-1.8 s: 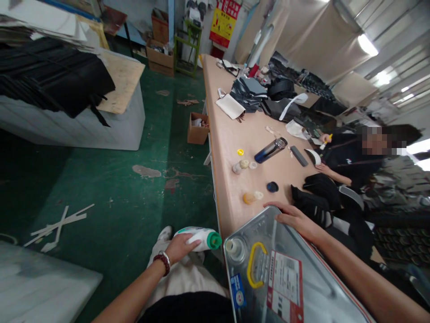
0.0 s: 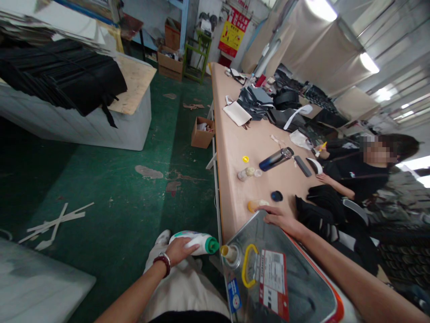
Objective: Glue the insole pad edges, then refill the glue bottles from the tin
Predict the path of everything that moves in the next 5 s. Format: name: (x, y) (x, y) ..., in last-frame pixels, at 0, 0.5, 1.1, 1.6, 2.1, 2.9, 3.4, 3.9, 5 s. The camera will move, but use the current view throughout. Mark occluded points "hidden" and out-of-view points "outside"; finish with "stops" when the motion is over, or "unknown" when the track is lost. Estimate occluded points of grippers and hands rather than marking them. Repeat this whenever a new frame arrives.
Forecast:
large metal glue tin with yellow handle: (277, 274) (277, 273) (279, 278) (278, 279) (280, 281) (285, 290) (283, 296) (285, 299) (283, 301)

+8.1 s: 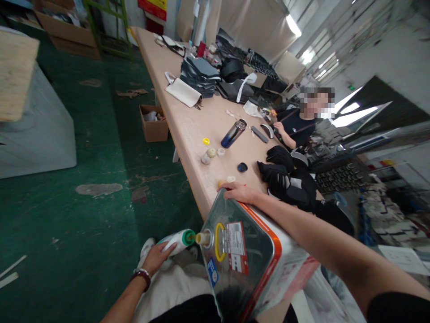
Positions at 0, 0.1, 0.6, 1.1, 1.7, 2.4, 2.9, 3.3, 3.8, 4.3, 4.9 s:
white plastic bottle with green neck: (175, 243) (175, 243) (174, 244) (175, 244) (174, 244) (172, 246) stops

